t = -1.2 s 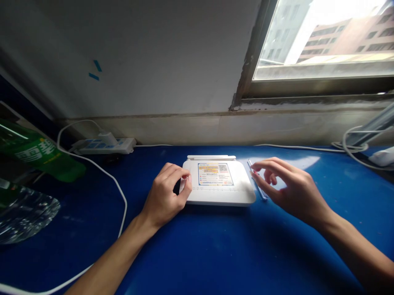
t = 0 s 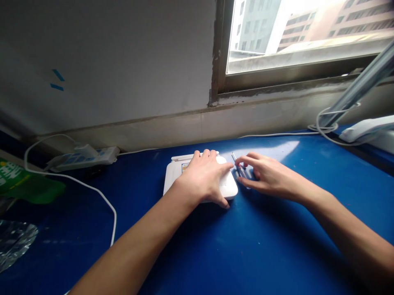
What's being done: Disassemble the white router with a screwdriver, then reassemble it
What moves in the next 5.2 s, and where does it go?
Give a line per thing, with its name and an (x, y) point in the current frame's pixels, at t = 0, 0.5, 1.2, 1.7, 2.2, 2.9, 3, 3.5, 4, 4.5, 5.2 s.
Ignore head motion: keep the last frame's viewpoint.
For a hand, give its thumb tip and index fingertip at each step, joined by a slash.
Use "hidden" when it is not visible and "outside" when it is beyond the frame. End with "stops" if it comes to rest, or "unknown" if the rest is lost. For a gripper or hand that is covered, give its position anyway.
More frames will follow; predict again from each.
white router: (201, 178) (224, 157) (203, 181) (202, 187) (202, 189) (202, 189) (202, 189) (202, 189) (199, 196) stops
screwdriver with clear handle: (240, 169) (243, 169) (247, 168) (245, 171) (243, 160) (251, 163) (251, 161) (234, 156) (220, 161) (223, 163) (225, 162)
left hand: (226, 207)/(232, 169) (242, 175)/(226, 123) (192, 209)/(188, 172) (189, 215)/(184, 172) (190, 218)/(184, 172) (199, 216)/(202, 181) (200, 217)/(201, 182) (200, 218)/(202, 182) (193, 230)/(196, 185) stops
right hand: (239, 178)/(235, 168) (245, 172)/(239, 171) (246, 170)/(240, 169) (247, 175)/(240, 173) (243, 166)/(239, 162) (239, 170)/(240, 168) (239, 167)/(242, 167) (235, 159)/(231, 165) (211, 160)/(199, 156) (214, 162)/(194, 153) (218, 163)/(195, 150)

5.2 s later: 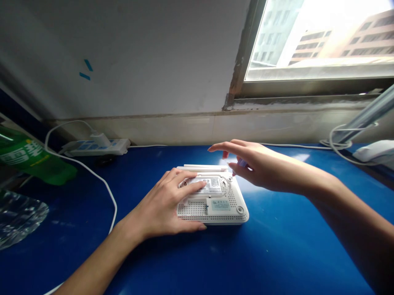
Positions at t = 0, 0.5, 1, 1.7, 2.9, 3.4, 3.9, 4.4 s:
left hand: (200, 228)/(205, 185) (201, 227)/(206, 184) (201, 227)/(206, 183) (201, 228)/(206, 184) (209, 223)/(207, 182) (208, 210)/(207, 180) stops
right hand: (230, 165)/(209, 150) (226, 161)/(211, 156) (227, 162)/(212, 156) (230, 170)/(211, 158) (224, 165)/(217, 167) (224, 162)/(216, 163) (227, 161)/(213, 160) (229, 164)/(209, 154)

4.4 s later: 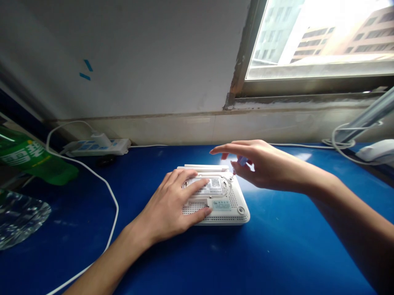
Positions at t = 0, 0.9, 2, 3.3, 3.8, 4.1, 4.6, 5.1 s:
screwdriver with clear handle: (241, 163) (239, 164) (238, 162) (276, 149) (302, 155) (298, 150) (255, 140) (250, 176)
left hand: (209, 210)/(209, 181) (208, 208)/(208, 181) (208, 208)/(208, 181) (239, 175)/(242, 178) (248, 183)/(251, 185) (252, 183)/(249, 179) (224, 231)/(226, 185) (222, 227)/(220, 180)
right hand: (231, 165)/(210, 154) (225, 171)/(211, 158) (229, 168)/(215, 151) (264, 159)/(242, 132) (292, 162)/(264, 140) (281, 160)/(266, 132) (245, 152)/(253, 120) (239, 184)/(253, 153)

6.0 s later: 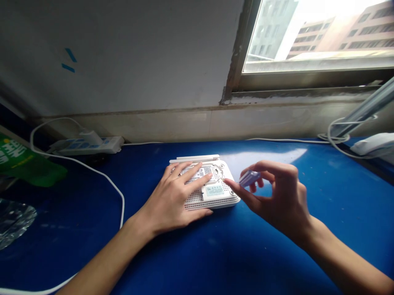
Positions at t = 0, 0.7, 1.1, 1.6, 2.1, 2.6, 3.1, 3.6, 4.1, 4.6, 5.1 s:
right hand: (228, 180)/(244, 172) (236, 186)/(226, 173) (236, 183)/(225, 173) (238, 180)/(227, 163) (233, 180)/(226, 164) (234, 181)/(225, 164) (238, 181)/(226, 160) (235, 186)/(225, 155) (234, 182)/(227, 160) (236, 180)/(226, 160) (241, 182)/(229, 156)

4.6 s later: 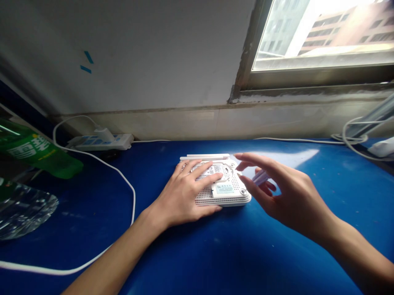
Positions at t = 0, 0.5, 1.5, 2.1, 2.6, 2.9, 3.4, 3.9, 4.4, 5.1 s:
screwdriver with clear handle: (259, 179) (260, 180) (260, 179) (261, 180) (255, 174) (248, 173) (253, 173) (267, 160) (257, 174) (259, 176)
right hand: (244, 177)/(235, 157) (250, 179)/(238, 153) (246, 179)/(238, 159) (250, 178)/(240, 160) (244, 181)/(245, 156) (246, 183)/(240, 157) (249, 185)/(246, 155) (255, 176)/(272, 136) (247, 185)/(253, 159) (248, 183)/(254, 166)

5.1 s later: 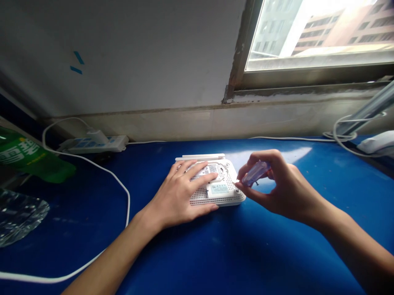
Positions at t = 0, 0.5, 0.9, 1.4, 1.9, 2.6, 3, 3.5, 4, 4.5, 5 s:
screwdriver with clear handle: (252, 175) (248, 182) (248, 180) (248, 178) (251, 177) (247, 176) (245, 172) (251, 168) (245, 175) (252, 167) (262, 148)
left hand: (214, 206)/(217, 175) (216, 207)/(217, 175) (216, 209)/(218, 176) (214, 207)/(216, 175) (214, 206)/(216, 175) (214, 206)/(217, 175) (214, 207)/(216, 175) (214, 206)/(216, 175) (214, 206)/(216, 175) (215, 209)/(217, 175) (232, 180)/(234, 180)
right hand: (241, 183)/(247, 166) (238, 179)/(247, 179) unknown

